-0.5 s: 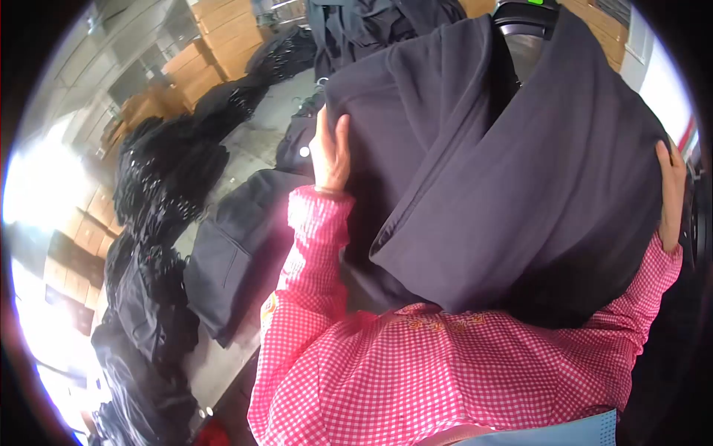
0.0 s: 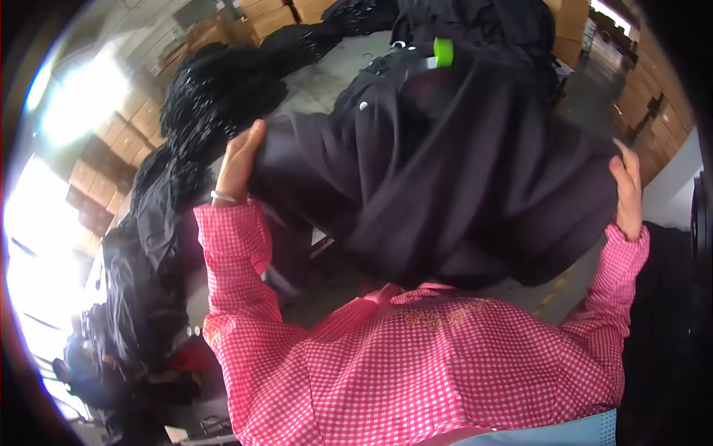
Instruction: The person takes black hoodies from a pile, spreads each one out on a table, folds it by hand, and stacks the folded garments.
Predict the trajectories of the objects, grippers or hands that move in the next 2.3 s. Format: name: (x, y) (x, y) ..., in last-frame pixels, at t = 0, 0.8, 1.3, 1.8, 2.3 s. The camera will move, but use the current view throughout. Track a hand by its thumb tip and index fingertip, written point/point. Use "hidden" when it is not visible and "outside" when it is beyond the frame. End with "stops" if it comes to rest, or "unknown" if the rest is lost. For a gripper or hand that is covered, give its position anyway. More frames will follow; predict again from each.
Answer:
black hoodie on hanger with green tag: (435, 173) (351, 213) (205, 118) (252, 172) (258, 171)
left hand: (254, 122)/(269, 131) (239, 307)/(238, 318) (122, 252)/(116, 240) (203, 183)/(202, 194) (207, 188)/(207, 200)
right hand: (611, 154)/(603, 139) (473, 131)/(466, 125) (288, 13)/(290, 11) (265, 112)/(278, 110) (273, 120)/(286, 123)

